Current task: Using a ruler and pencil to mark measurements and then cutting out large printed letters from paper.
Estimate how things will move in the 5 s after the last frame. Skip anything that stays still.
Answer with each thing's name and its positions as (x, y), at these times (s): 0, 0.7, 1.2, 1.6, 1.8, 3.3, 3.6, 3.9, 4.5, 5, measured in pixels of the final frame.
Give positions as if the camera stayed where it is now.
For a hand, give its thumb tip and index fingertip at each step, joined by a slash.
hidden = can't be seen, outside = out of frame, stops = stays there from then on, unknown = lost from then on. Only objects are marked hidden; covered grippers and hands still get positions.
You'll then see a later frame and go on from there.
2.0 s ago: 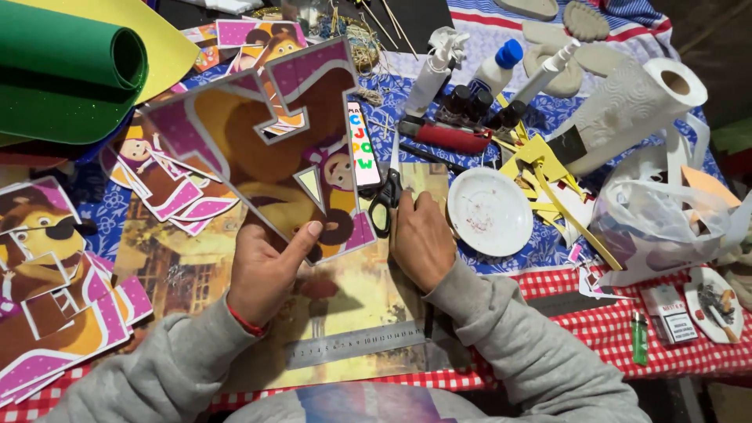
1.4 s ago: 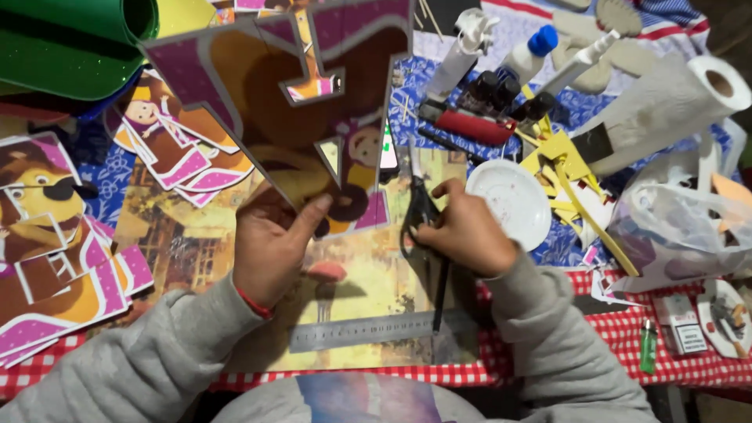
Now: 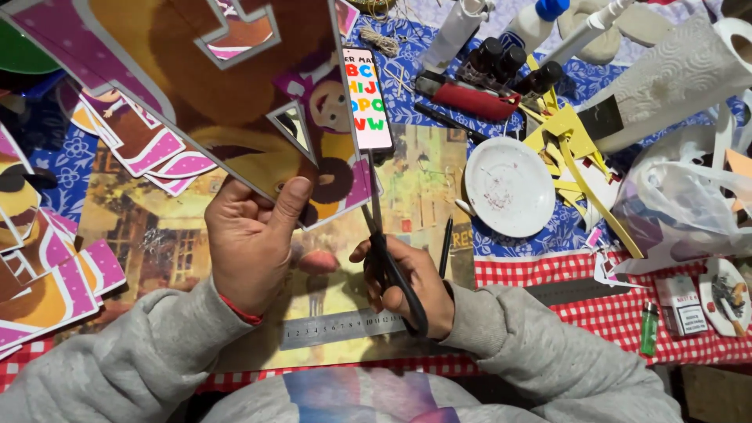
printed paper letter A: (241, 94) (259, 98) (263, 99) (262, 99) (257, 99) (256, 98) (256, 100) (256, 102) (289, 117) (303, 127)
large black-handled scissors: (378, 241) (383, 237) (382, 235) (382, 235) (381, 234) (381, 232) (382, 233) (382, 234) (394, 231) (399, 229)
left hand: (298, 184)/(297, 166) (309, 189)/(314, 174) (311, 189)/(315, 176) (312, 191)/(314, 178) (310, 192)/(311, 180) (310, 188)/(312, 185) (312, 190)/(314, 184) (312, 191)/(314, 187) (331, 208)/(336, 207) (337, 214)/(341, 211)
right hand: (396, 300)/(356, 256) (393, 292)/(358, 254) (392, 288)/(356, 254) (391, 289)/(356, 252) (387, 286)/(359, 255) (366, 280)/(367, 265) (368, 279)/(367, 267) (363, 282)/(367, 268) (373, 267)/(373, 267) (376, 260)/(368, 247)

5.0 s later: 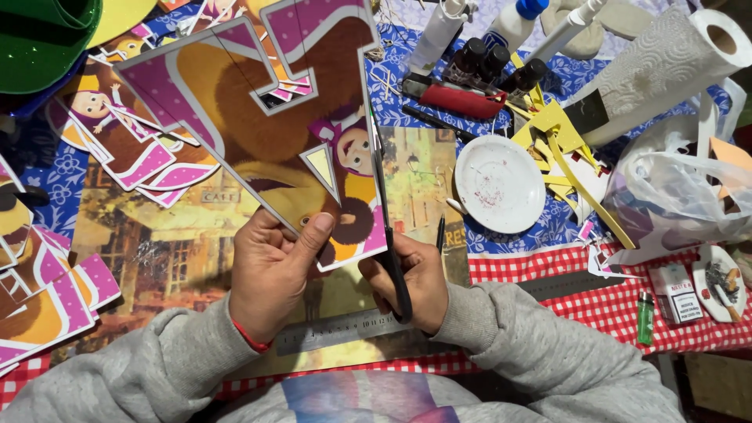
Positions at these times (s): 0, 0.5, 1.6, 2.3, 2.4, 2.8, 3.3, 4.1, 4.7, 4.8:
printed paper letter A: (284, 135) (291, 141) (309, 152) (333, 169) (331, 170) (339, 175) (349, 184) (361, 197) (364, 203) (371, 208)
large black-handled scissors: (388, 231) (390, 230) (398, 225) (409, 222) (408, 222) (413, 221) (421, 223) (429, 230) (429, 235) (434, 244)
left hand: (323, 220)/(328, 217) (326, 227)/(327, 220) (338, 239)/(344, 228) (351, 252)/(359, 245) (352, 253)/(361, 243) (357, 263)/(364, 257) (360, 268)/(369, 262) (371, 279)/(382, 274) (371, 280)/(380, 275) (373, 283)/(383, 282)
right hand: (367, 264)/(358, 251) (366, 260)/(356, 242) (372, 258)/(361, 236) (370, 261)/(369, 227) (369, 261)/(368, 228) (373, 259)/(373, 221) (377, 263)/(378, 224) (383, 249)/(389, 224) (388, 242)/(395, 230) (391, 240)/(392, 220)

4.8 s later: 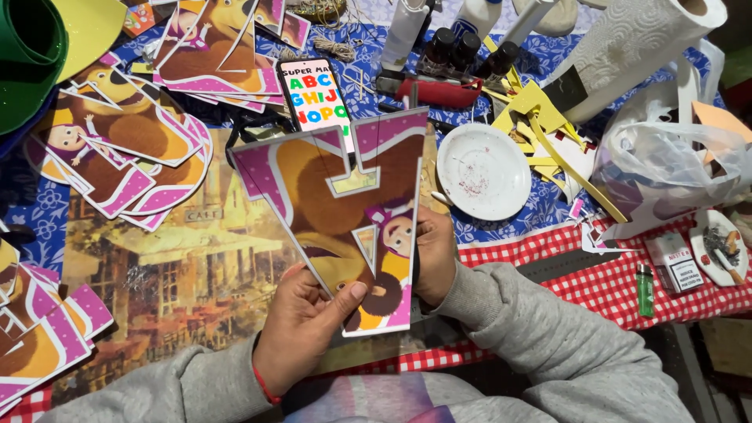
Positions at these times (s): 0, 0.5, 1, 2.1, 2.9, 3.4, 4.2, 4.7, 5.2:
printed paper letter A: (350, 211) (368, 199) (362, 151) (210, 105) (267, 128) stops
large black-handled scissors: (417, 241) (484, 138) (481, 131) (381, 229) (349, 251) stops
left hand: (359, 286)/(370, 285) (327, 259)/(336, 224) (234, 217)/(254, 170) (212, 175)/(205, 180) (256, 198)/(253, 203) stops
right hand: (373, 241)/(373, 221) (487, 152)/(445, 143) (430, 175)/(422, 155) (385, 287)/(361, 247) (364, 299)/(343, 276) (360, 300)/(341, 276) (351, 297)/(348, 278) stops

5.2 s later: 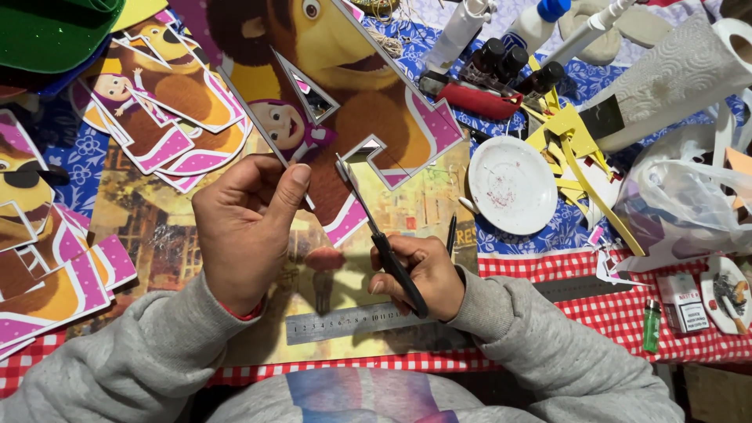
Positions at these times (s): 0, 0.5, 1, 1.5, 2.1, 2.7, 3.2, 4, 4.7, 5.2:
printed paper letter A: (324, 103) (325, 107) (323, 101) (357, 140) (368, 160) (402, 189) (402, 188) (342, 125) (368, 134) (245, 62)
large black-handled scissors: (381, 241) (379, 241) (379, 240) (449, 225) (433, 233) (465, 144) (465, 143) (474, 181) (461, 201) (431, 218)
left hand: (303, 171)/(301, 177) (305, 173)/(303, 181) (303, 172)/(300, 183) (324, 198)/(326, 200) (339, 211)/(336, 215) (359, 233)/(359, 236) (358, 233)/(354, 239) (290, 167)/(292, 168) (346, 218)/(350, 208) (286, 164)/(279, 149)
right hand: (372, 285)/(376, 271) (373, 285)/(378, 277) (373, 284)/(372, 271) (419, 224)/(385, 211) (388, 251)/(387, 256) (397, 240)/(400, 229) (437, 222)/(408, 216) (451, 205)/(427, 180) (403, 230)/(419, 207) (429, 268)/(392, 220)

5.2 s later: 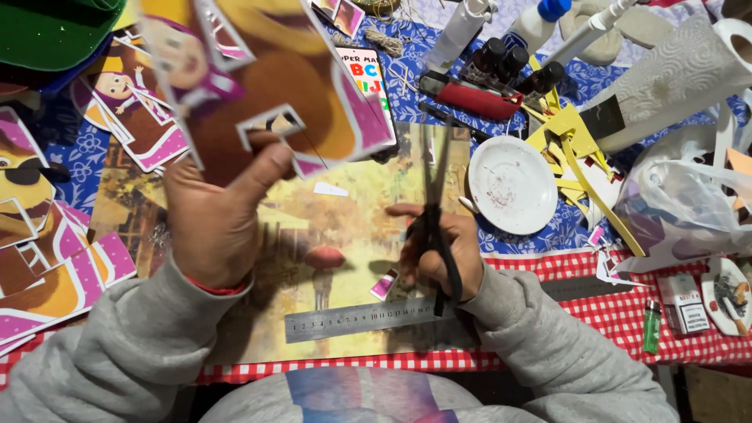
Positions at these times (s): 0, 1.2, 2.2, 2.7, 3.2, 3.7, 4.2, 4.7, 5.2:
printed paper letter A: (247, 59) (290, 88) (292, 91) (294, 93) (293, 93) (296, 98) (356, 135) (390, 157) (348, 150)
large black-handled scissors: (431, 215) (380, 238) (379, 237) (377, 238) (378, 237) (384, 242) (479, 188) (488, 182) (466, 197)
left hand: (287, 161)/(281, 145) (310, 176)/(307, 159) (313, 181)/(310, 162) (313, 182)/(310, 161) (312, 183)/(311, 165) (317, 191)/(315, 173) (340, 227)/(347, 216) (356, 232)/(354, 207) (328, 192)/(338, 183)
right hand: (429, 265)/(392, 218) (376, 287)/(360, 259) (376, 281)/(363, 260) (371, 284)/(368, 265) (372, 281)/(368, 264) (386, 299)/(375, 270) (445, 221)/(424, 191) (419, 206)/(445, 189) (410, 225)/(423, 199)

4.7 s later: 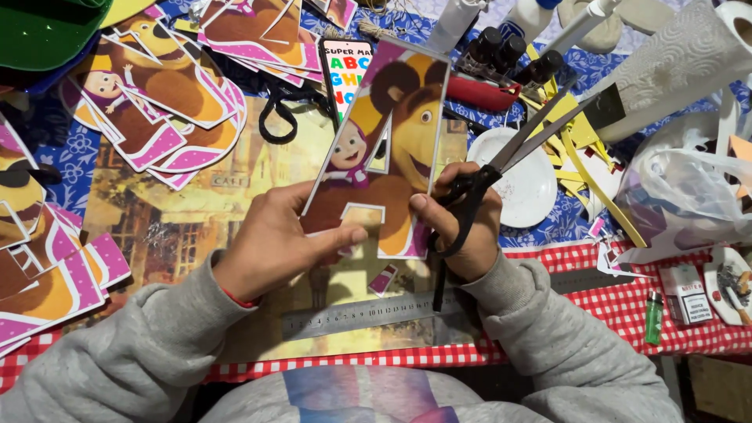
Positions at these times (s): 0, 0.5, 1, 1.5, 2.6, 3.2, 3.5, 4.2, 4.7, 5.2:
printed paper letter A: (385, 153) (343, 147) (263, 94) (265, 95) (273, 98) (273, 97) (269, 96) (265, 97) (276, 106) (279, 108)
large black-handled scissors: (485, 176) (463, 191) (401, 212) stops
left hand: (353, 228)/(350, 204) (323, 188)/(333, 179) (258, 127)/(247, 123) (261, 127)/(253, 121) (268, 135)/(262, 128) (266, 135)/(259, 128) (265, 133)/(258, 124) (259, 134)/(254, 127) (268, 140)/(262, 136) (271, 142)/(266, 139)
right hand: (416, 202)/(442, 184) (407, 221)/(420, 195) (405, 258)/(374, 230) (401, 255)/(376, 229) (402, 253)/(374, 229) (401, 253)/(375, 230) (393, 255)/(376, 233) (387, 254)/(385, 243) (386, 252)/(386, 244) (384, 246)/(385, 243)

